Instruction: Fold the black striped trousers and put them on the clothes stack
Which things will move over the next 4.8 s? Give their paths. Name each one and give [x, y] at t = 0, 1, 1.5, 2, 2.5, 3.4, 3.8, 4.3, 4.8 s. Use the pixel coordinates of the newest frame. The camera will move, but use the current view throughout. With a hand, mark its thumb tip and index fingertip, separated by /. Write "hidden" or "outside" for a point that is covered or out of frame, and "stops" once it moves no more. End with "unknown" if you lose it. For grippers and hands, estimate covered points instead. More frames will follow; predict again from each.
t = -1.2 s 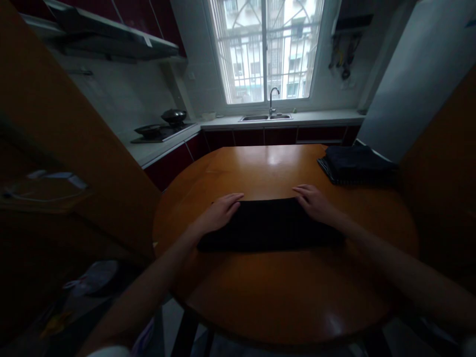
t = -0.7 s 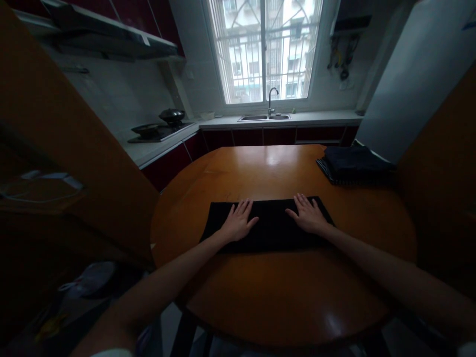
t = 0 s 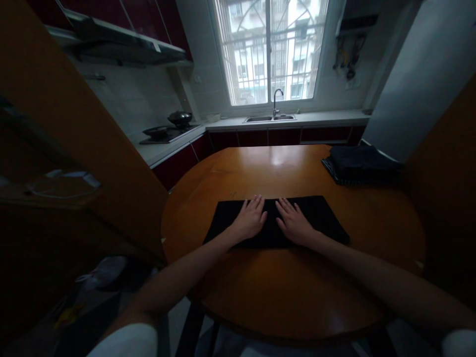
black trousers: [272, 222] [272, 218] [271, 218] [267, 219] [254, 221] [238, 221] [237, 225] [237, 226] [243, 224]
left hand: [266, 214]/[265, 200] [285, 246]/[296, 237] [285, 250]/[298, 240] [279, 211]/[280, 196] [276, 219]/[277, 203] [219, 215]/[221, 196] [218, 226]/[221, 204] [223, 206]/[227, 196] [241, 216]/[240, 203]
right hand: [278, 219]/[275, 204] [317, 201]/[321, 204] [320, 211]/[316, 205] [298, 197]/[295, 185] [292, 195]/[286, 195] [246, 192]/[247, 196] [244, 197]/[248, 201] [245, 198]/[241, 194] [265, 195]/[263, 192]

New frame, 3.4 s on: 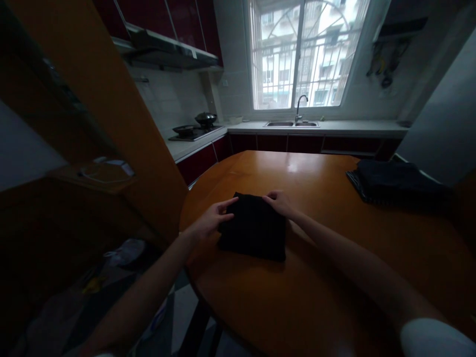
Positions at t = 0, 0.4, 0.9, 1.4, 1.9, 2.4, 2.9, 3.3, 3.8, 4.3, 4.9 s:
black trousers: [254, 226] [253, 230] [253, 231] [259, 230] [259, 230] [259, 230] [259, 230] [254, 230] [252, 227] [294, 210] [410, 158]
left hand: [237, 217]/[239, 198] [234, 228]/[239, 206] [241, 208]/[245, 198] [257, 221]/[256, 207] [256, 220]/[257, 207] [265, 232]/[264, 214] [253, 213]/[253, 201] [237, 201]/[235, 196] [246, 209]/[241, 204] [272, 188]/[268, 181] [379, 137]/[375, 133]
right hand: [264, 197]/[265, 201] [262, 201]/[265, 206] [263, 203]/[259, 199] [283, 202]/[280, 199] [279, 260]/[258, 248] [267, 217]/[264, 205] [278, 210]/[275, 199] [281, 211]/[280, 202] [269, 217]/[276, 203] [310, 201]/[317, 183] [451, 145]/outside

